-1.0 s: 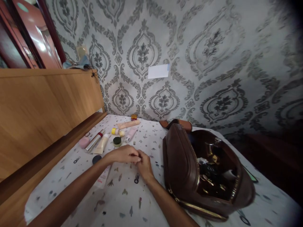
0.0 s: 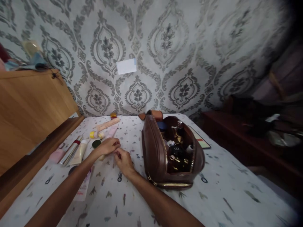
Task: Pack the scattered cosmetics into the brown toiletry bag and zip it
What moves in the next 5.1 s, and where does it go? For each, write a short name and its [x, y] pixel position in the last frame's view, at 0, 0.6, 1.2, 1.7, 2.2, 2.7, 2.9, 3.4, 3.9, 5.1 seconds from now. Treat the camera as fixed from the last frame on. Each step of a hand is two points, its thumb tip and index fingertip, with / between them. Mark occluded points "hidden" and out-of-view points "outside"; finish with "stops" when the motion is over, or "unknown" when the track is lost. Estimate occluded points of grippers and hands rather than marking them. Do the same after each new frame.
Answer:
red jar with gold lid: [113, 116] [113, 116] [113, 116] [107, 113] [111, 119] [119, 150] [122, 154] stops
left hand: [119, 145]/[118, 148] [114, 123]/[113, 124] [117, 115]/[116, 113] [111, 112]/[109, 112] [114, 114]/[112, 116] [119, 142]/[117, 148] [118, 146]/[119, 154] [114, 148]/[120, 156] [115, 149]/[121, 156] [117, 151]/[124, 152]
right hand: [116, 155]/[112, 155] [116, 155]/[112, 154] [117, 156]/[112, 155] [117, 156]/[112, 155] [116, 153]/[113, 151] [113, 157]/[120, 144] [116, 160]/[122, 151] [117, 163]/[124, 150] [118, 163]/[124, 151] [126, 153]/[124, 159]

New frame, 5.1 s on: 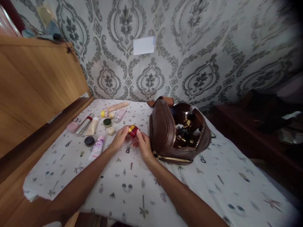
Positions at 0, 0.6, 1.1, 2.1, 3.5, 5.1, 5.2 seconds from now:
red jar with gold lid: [133, 131] [131, 132] [132, 131] [134, 135] [188, 101] hidden hidden
left hand: [129, 126]/[134, 130] [127, 125]/[128, 134] [129, 126]/[132, 132] [132, 136]/[133, 122] [127, 126]/[132, 128] unknown
right hand: [137, 129]/[134, 135] [136, 130]/[132, 138] [133, 133]/[134, 133] [129, 138]/[137, 126] [198, 89]/[183, 99] unknown

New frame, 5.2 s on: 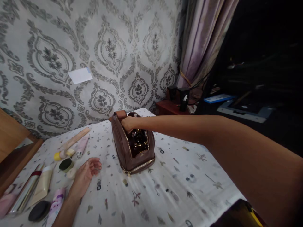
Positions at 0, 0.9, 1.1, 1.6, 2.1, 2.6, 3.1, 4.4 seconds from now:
left hand: [90, 160]/[98, 160] [91, 161]/[98, 161] [91, 160]/[99, 161] [91, 161]/[99, 162] [85, 160]/[94, 162] [63, 162]/[65, 157] [68, 165]/[69, 157] [62, 166]/[66, 160]
right hand: [120, 129]/[121, 125] [130, 123]/[129, 124] [126, 122]/[130, 124] [91, 198]/[102, 202] [84, 193]/[100, 197] [84, 194]/[99, 200] [87, 196]/[102, 198] [89, 191]/[101, 194]

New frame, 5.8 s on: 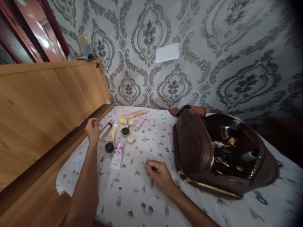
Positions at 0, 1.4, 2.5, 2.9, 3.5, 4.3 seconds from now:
pale pink tube with silver cap: [139, 123] [139, 123] [139, 123] [140, 126] [145, 139] [161, 143]
left hand: [96, 122]/[98, 120] [136, 138]/[137, 141] [140, 128]/[139, 125] [137, 126]/[137, 123] [143, 128]/[144, 126] [154, 153]/[155, 139]
right hand: [143, 163]/[152, 175] [144, 163]/[152, 175] [145, 166]/[156, 177] [145, 166]/[154, 177] [155, 154]/[152, 154] [163, 137]/[171, 132]

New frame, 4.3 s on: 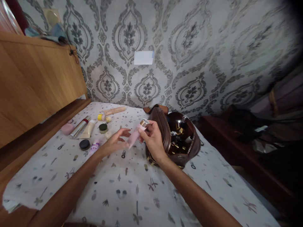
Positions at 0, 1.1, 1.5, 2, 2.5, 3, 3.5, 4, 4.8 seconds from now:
pale pink tube with silver cap: [136, 134] [129, 142] [133, 134] [132, 128] [145, 119] [161, 109] [178, 103] [177, 109] [178, 115]
left hand: [130, 143]/[131, 132] [122, 140]/[128, 147] [123, 143]/[132, 138] [123, 136]/[130, 140] [128, 140]/[132, 142] [129, 141]/[133, 144] [130, 142]/[134, 146] [131, 143]/[135, 147] [131, 144]/[136, 148]
right hand: [138, 128]/[144, 124] [142, 135]/[135, 127] [139, 123]/[142, 123] [141, 116]/[140, 113] [154, 105]/[153, 103] [176, 98]/[175, 93] [191, 90]/[185, 87] [184, 98]/[181, 93] [179, 108]/[178, 105]

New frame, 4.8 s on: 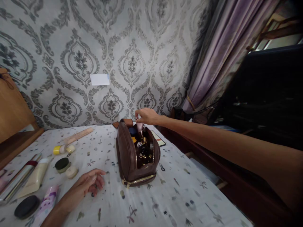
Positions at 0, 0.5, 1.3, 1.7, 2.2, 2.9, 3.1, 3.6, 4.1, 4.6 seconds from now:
pale pink tube with silver cap: [140, 125] [139, 127] [139, 130] [139, 131] [139, 132] stops
right hand: [137, 121]/[136, 118] [136, 122]/[137, 119] [138, 126]/[137, 122] [138, 127]/[137, 123] [137, 128]/[138, 125] stops

